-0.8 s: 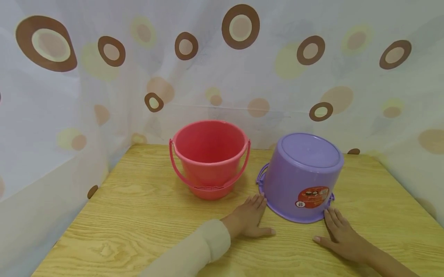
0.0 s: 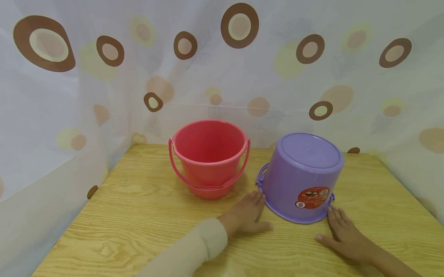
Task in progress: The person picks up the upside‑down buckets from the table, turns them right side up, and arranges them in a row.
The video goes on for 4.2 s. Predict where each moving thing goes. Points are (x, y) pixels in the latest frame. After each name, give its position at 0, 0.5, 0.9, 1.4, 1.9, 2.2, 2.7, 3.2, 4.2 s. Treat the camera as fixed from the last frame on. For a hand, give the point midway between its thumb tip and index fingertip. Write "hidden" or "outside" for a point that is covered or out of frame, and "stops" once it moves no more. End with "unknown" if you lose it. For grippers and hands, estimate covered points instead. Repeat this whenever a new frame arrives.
left hand: (272, 207) (269, 193) stops
right hand: (325, 218) (326, 204) (324, 201) (324, 201) (323, 199) (321, 198) (320, 201) (319, 203) (324, 203)

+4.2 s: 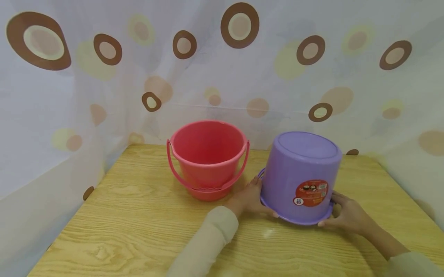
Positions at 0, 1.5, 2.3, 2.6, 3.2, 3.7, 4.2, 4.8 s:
purple plastic bucket: (301, 178) (304, 169) (302, 159) (301, 157) (303, 156) (304, 153) (306, 156) (309, 162)
left hand: (274, 192) (279, 181) (277, 178) (270, 175) (268, 174) (271, 169) (271, 166) (272, 165)
right hand: (324, 205) (329, 199) (331, 186) (331, 183) (336, 183) (341, 180) (346, 178) (351, 174)

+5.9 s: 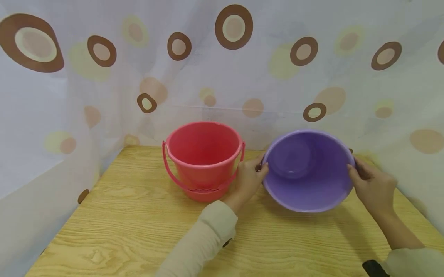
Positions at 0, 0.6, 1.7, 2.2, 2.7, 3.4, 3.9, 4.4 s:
left hand: (270, 156) (270, 151) (270, 147) (272, 146) (276, 147) (278, 146) (280, 145) (278, 150)
right hand: (351, 161) (353, 153) (349, 149) (347, 147) (342, 144) (343, 145) (341, 142) (347, 149)

